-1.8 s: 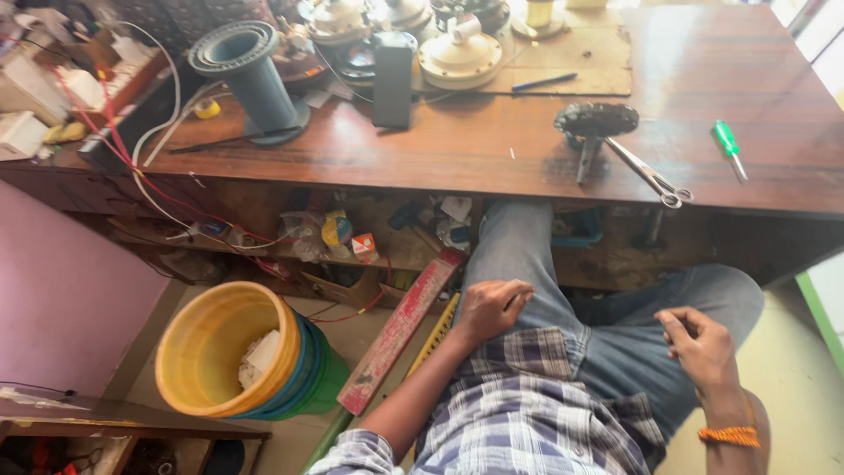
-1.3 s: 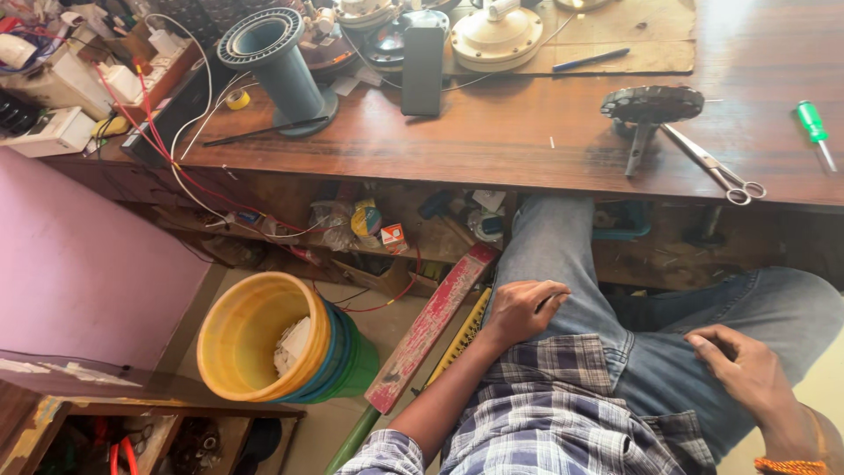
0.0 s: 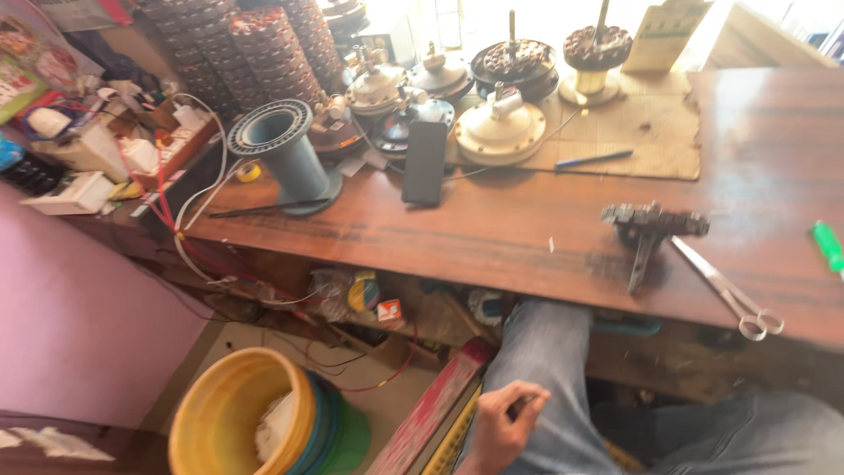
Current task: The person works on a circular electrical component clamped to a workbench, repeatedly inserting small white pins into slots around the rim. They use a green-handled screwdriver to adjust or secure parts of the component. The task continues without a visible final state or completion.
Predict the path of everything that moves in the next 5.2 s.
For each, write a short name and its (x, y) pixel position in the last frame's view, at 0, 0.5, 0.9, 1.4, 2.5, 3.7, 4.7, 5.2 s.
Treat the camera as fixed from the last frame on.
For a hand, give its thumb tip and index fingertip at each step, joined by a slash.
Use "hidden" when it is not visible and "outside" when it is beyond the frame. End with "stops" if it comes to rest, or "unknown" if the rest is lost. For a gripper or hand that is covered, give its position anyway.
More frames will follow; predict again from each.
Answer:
left hand: (541, 396)/(545, 396) (552, 387)/(557, 379) (564, 440)/(570, 433) (575, 445)/(589, 438) (580, 459)/(591, 450) (447, 311)/(451, 306) (451, 335)/(438, 314) (459, 328)/(461, 323)

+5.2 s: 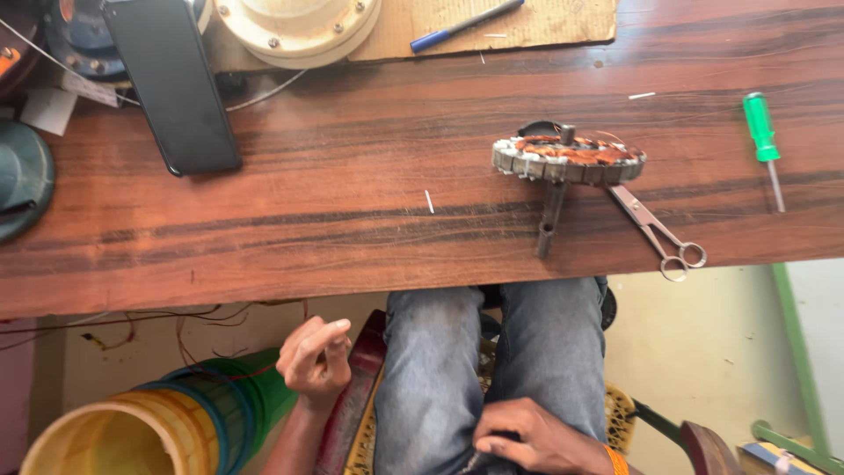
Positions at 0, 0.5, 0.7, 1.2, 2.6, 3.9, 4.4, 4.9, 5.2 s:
green-handled screwdriver: (765, 142) (765, 142) (765, 142) (839, 102) (710, 181) (667, 172) (671, 170) (645, 132) (739, 196)
left hand: (339, 327)/(340, 319) (370, 346)/(380, 350) (419, 307)/(437, 293) (586, 242)/(616, 151) (582, 200)/(589, 144) (577, 192)/(588, 139) (587, 191)/(573, 95) (573, 189)/(573, 140) (581, 195)/(602, 144)
right hand: (482, 447)/(484, 441) (483, 461)/(484, 457) (641, 327)/(628, 332) (843, 103)/(842, 85) (682, 178)/(728, 128) (595, 167)/(604, 150) (608, 171)/(617, 148) (591, 144)/(601, 128) (642, 184)/(670, 167)

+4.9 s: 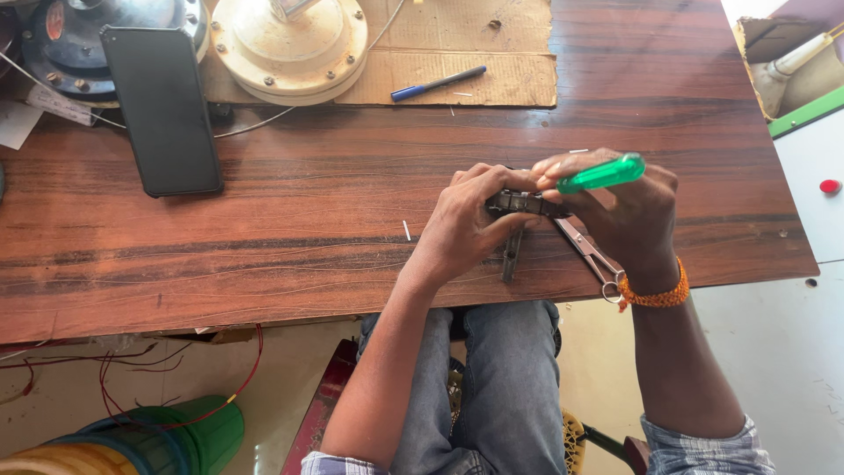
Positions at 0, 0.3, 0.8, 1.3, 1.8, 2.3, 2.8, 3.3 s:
green-handled screwdriver: (588, 178) (660, 229) (640, 248) (647, 236) (616, 258) (572, 274) (622, 247) (633, 259)
left hand: (531, 223)/(531, 182) (538, 229)/(554, 187) (535, 229)/(552, 188) (534, 227)/(550, 187) stops
right hand: (547, 185)/(554, 173) (588, 219)/(608, 205) (578, 227)/(599, 219) (594, 227)/(613, 213) (560, 231)/(577, 225) (545, 229)/(551, 228) (571, 225)/(578, 216) (582, 232)/(593, 226)

